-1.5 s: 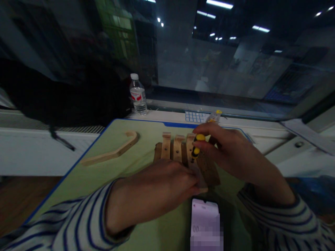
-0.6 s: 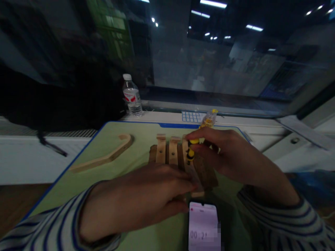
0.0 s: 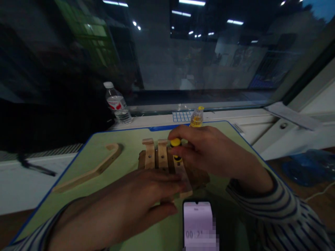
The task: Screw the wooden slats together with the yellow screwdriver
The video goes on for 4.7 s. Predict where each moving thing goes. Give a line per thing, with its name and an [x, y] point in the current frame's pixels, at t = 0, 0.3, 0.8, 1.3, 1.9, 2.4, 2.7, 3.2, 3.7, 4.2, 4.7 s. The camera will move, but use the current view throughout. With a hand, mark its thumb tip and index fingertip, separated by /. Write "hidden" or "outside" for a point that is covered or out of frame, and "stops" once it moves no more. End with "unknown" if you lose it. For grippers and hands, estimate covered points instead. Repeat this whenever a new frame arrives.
left hand: [179, 211]/[195, 193] [177, 210]/[196, 195] [178, 214]/[195, 194] [176, 212]/[195, 192] [178, 207]/[194, 198] [177, 206]/[196, 195] [178, 204]/[197, 192] [179, 203]/[196, 193] [178, 204]/[194, 196] [176, 202]/[187, 197] [181, 163]/[180, 157]
right hand: [175, 151]/[170, 142] [171, 151]/[162, 146] [177, 146]/[161, 144] [178, 151]/[164, 147] [177, 150]/[171, 143] [178, 148]/[164, 141] [177, 149]/[161, 144] [180, 152]/[168, 148] [177, 151]/[180, 144] [173, 154]/[163, 147] [179, 149]/[170, 149]

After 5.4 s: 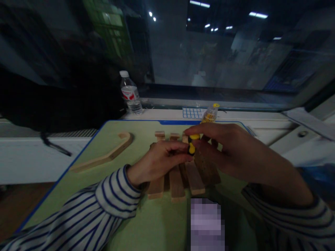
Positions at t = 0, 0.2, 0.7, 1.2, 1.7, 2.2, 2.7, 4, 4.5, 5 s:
right hand: [198, 144]/[184, 142] [198, 144]/[184, 144] [197, 145]/[190, 141] [192, 145]/[183, 139] [194, 142]/[182, 139] [193, 143]/[186, 137] [196, 145]/[183, 131] [194, 145]/[185, 135] [196, 142]/[184, 138] [193, 143]/[187, 138]

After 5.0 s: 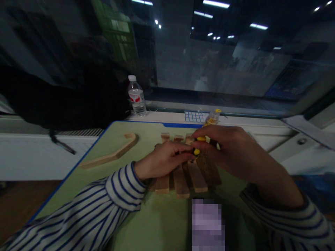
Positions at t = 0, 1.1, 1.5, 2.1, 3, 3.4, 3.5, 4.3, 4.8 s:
left hand: [193, 157]/[197, 160] [195, 158]/[195, 161] [194, 157]/[198, 160] [196, 158]/[198, 155] [194, 157]/[198, 161] [190, 156]/[195, 157] [189, 155]/[194, 157] [170, 152]/[181, 152] [170, 154]/[182, 152]
right hand: [197, 144]/[192, 139] [201, 143]/[188, 138] [196, 145]/[191, 141] [194, 145]/[189, 137] [197, 144]/[191, 140] [196, 146]/[185, 138] [198, 146]/[185, 137] [185, 153]/[171, 139] [199, 153]/[195, 137]

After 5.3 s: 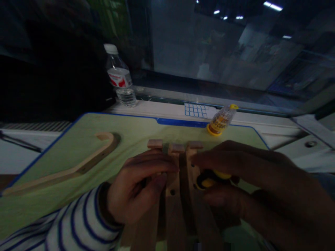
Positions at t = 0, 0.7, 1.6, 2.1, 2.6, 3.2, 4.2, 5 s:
yellow and black screwdriver: [214, 178] [213, 186] [210, 188] [217, 181] [217, 175] [213, 185] [215, 178] [221, 180]
right hand: [210, 199]/[187, 164] [216, 209]/[190, 173] [225, 200]/[186, 162] [214, 201]/[210, 179] [211, 187]/[202, 165] [218, 199]/[194, 174] [224, 178]/[196, 151] [209, 195]/[217, 181]

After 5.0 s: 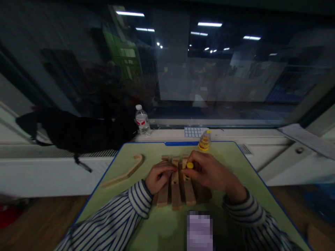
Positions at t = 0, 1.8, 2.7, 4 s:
yellow and black screwdriver: [189, 167] [201, 175] [195, 169] [186, 163]
left hand: [172, 172]/[178, 172] [171, 168]/[172, 158] stops
right hand: [184, 172]/[189, 169] [196, 182]/[191, 169] [193, 178]/[188, 166] [190, 175]/[179, 157]

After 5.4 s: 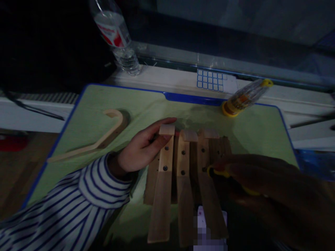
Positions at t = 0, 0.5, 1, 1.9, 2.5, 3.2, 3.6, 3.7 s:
yellow and black screwdriver: [230, 178] [231, 179] [232, 182] [234, 189] [221, 167] [223, 162] [224, 167] [225, 166]
left hand: [170, 136]/[175, 121] [172, 144]/[175, 121] [172, 141]/[176, 121] [190, 176]/[197, 158] [216, 176]/[211, 164] [213, 173]/[206, 164] [215, 177]/[210, 174] [215, 177]/[209, 177]

